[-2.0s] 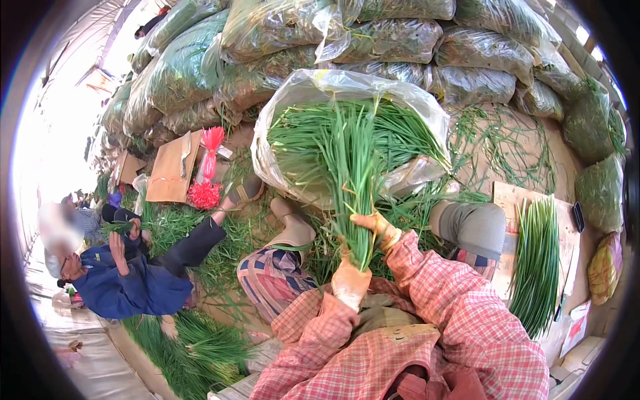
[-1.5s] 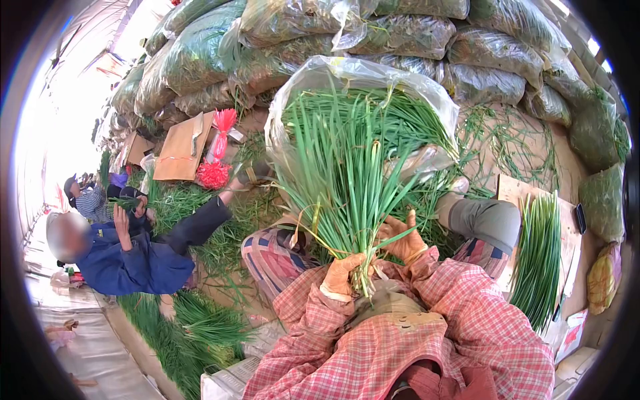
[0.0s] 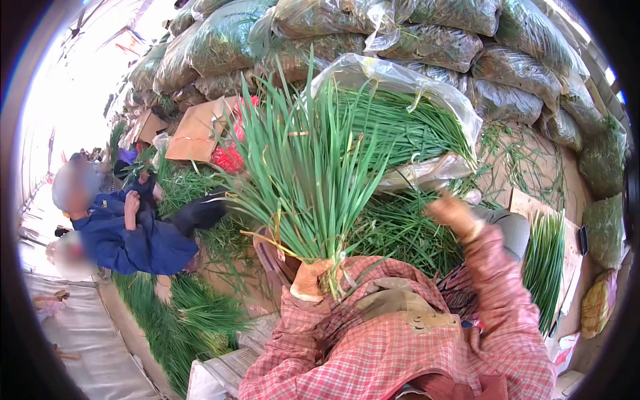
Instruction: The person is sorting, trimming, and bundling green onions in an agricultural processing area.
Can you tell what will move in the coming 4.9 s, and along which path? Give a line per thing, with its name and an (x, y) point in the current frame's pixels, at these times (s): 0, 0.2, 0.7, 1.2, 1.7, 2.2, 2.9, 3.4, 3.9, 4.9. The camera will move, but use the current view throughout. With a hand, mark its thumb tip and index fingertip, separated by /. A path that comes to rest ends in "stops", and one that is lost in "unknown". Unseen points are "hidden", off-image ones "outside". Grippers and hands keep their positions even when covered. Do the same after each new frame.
bunch of green onions: (310, 185) (341, 170) (394, 161) (381, 146) (361, 157) (357, 146) (388, 191) (272, 232) (251, 203) (299, 266)
left hand: (328, 261)/(335, 246) (356, 242)/(355, 227) (399, 258)/(375, 223) (261, 192)/(271, 171) (330, 122)/(348, 84) (308, 76)/(319, 101) (372, 136)/(374, 173) (158, 197)/(181, 230) (95, 144)/(108, 176) (196, 273)/(203, 282)
right hand: (438, 200)/(441, 179) (378, 201)/(366, 169) (385, 193)/(384, 170) (422, 233)/(386, 198) (404, 242)/(369, 219) (410, 217)/(384, 192) (357, 228)/(381, 142) (361, 239)/(360, 226) (432, 196)/(435, 192) (415, 219)/(414, 221)

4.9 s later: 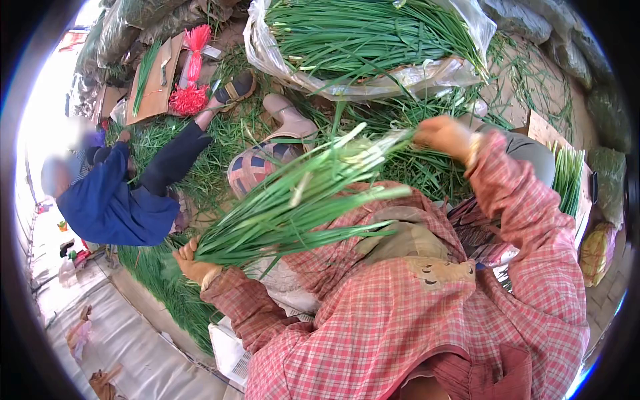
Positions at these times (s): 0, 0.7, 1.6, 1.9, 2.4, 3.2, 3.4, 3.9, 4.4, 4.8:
bunch of green onions: (285, 205) (269, 212) (289, 219) (287, 226) (281, 234) (261, 214) (265, 212) (262, 217) (272, 212) (263, 220)
left hand: (175, 248)/(185, 255) (188, 278)/(202, 285) (185, 263)/(199, 275) (175, 263)/(189, 275) (168, 284)/(181, 291) (152, 278)/(167, 284) (173, 288)/(187, 293) (181, 296)/(197, 301) (185, 289)/(203, 297) (186, 293)/(203, 300)
right hand: (422, 139)/(420, 141) (299, 163)/(307, 150) (456, 102)/(458, 92) (327, 169)/(325, 160) (364, 160)/(364, 136) (434, 120)/(434, 103) (338, 158)/(344, 144) (308, 138)/(321, 150) (353, 117)/(351, 105) (285, 148)/(291, 137)

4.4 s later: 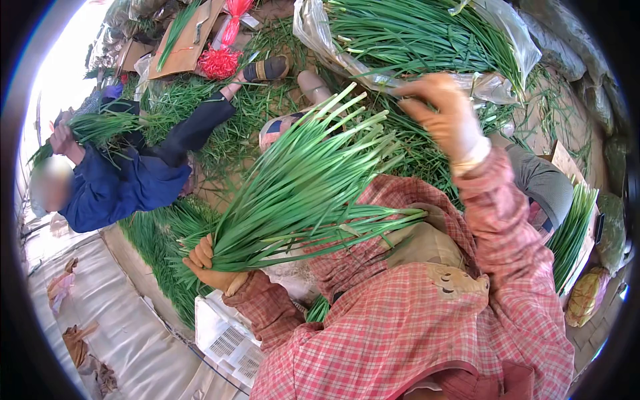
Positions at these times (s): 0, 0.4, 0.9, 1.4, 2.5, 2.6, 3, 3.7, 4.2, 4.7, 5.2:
bunch of green onions: (295, 188) (290, 192) (293, 188) (297, 201) (314, 185) (312, 180) (309, 180) (308, 190) (301, 189) (303, 189) (292, 198)
left hand: (183, 256)/(202, 268) (183, 261)/(201, 271) (181, 261)/(202, 271) (185, 264)/(204, 274) (254, 267)/(260, 266) (262, 269)/(266, 263) (265, 267)/(269, 259) (272, 258)/(282, 262) (266, 260)/(280, 261) (270, 248)/(283, 247) (273, 244)/(285, 242)
right hand: (411, 104)/(412, 91) (329, 121)/(337, 111) (322, 131)/(327, 127) (348, 231)/(350, 220) (378, 165)/(397, 141) (361, 164)/(384, 137) (356, 167)/(371, 133) (535, 104)/(532, 116) (362, 132)/(368, 131) (380, 106)/(365, 97) (406, 84)/(394, 86)

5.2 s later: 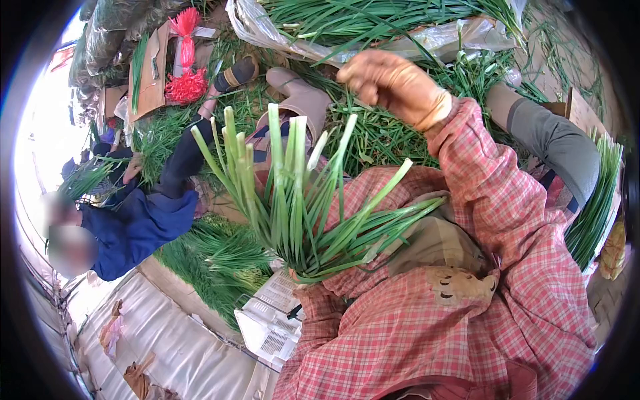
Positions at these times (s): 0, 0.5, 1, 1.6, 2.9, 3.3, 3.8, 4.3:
bunch of green onions: (292, 205) (291, 203) (287, 207) (296, 211) hidden (446, 162) (436, 168) (452, 193)
left hand: (285, 255)/(296, 251) (284, 256)/(292, 251) (292, 266)/(299, 260) (229, 298)/(243, 301) (402, 245)/(402, 156) (359, 146)/(431, 80) (390, 116)/(427, 77) (439, 136)/(459, 95)
right hand: (355, 75)/(341, 80) (348, 108)/(339, 108) (378, 246)/(377, 238) (402, 279)/(390, 257) unknown

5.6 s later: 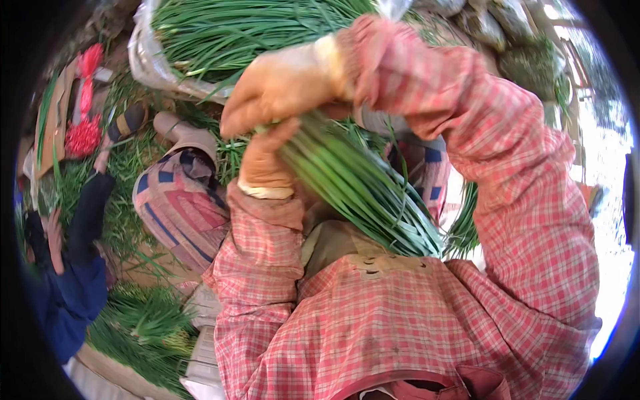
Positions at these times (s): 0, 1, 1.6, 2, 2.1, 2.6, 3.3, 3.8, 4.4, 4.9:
bunch of green onions: (355, 185) (291, 154) (349, 56) (264, 21) (280, 33) (286, 71) (274, 82) (278, 79) (239, 110) (236, 80)
left hand: (283, 116)/(301, 100) (396, 262)/(406, 246) (342, 253)/(310, 194) (323, 181)/(322, 162) (315, 158)/(314, 151) (293, 136)/(326, 137) (305, 165)/(311, 157) (316, 205)/(317, 185) (284, 181)/(290, 174) (303, 203)/(299, 184)
right hand: (230, 138)/(232, 125) (367, 161)/(290, 226) (360, 168)/(307, 125) (304, 138)/(276, 108) (297, 136)/(283, 118) (316, 125)/(312, 136) (353, 100)/(346, 106) (309, 6)/(311, 16) (573, 133)/(561, 127) (408, 15)/outside

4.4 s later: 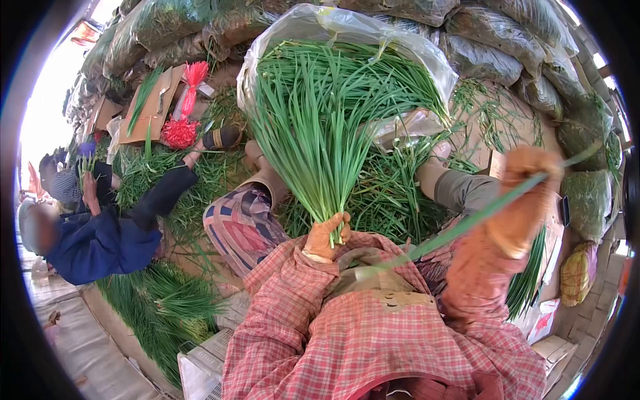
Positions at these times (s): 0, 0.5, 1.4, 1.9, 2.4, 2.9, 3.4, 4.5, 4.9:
bunch of green onions: (315, 155) (316, 133) (279, 149) (303, 135) (304, 150) (296, 144) (297, 153) (314, 133) (320, 133)
left hand: (337, 214)/(343, 212) (345, 232)/(347, 219) (321, 227)/(323, 219) (335, 238)/(335, 224) (336, 232)/(332, 219) (331, 228)/(325, 215) (334, 221)/(330, 210) (341, 230)/(339, 219) (343, 234)/(341, 221)
right hand: (552, 173)/(541, 170) (410, 102)/(409, 81) (428, 111)/(424, 93) (358, 107)/(354, 99) (473, 97)/(467, 93) (384, 157)/(382, 137) (339, 214)/(343, 211) (369, 90)/(366, 82) (367, 123)/(358, 109)

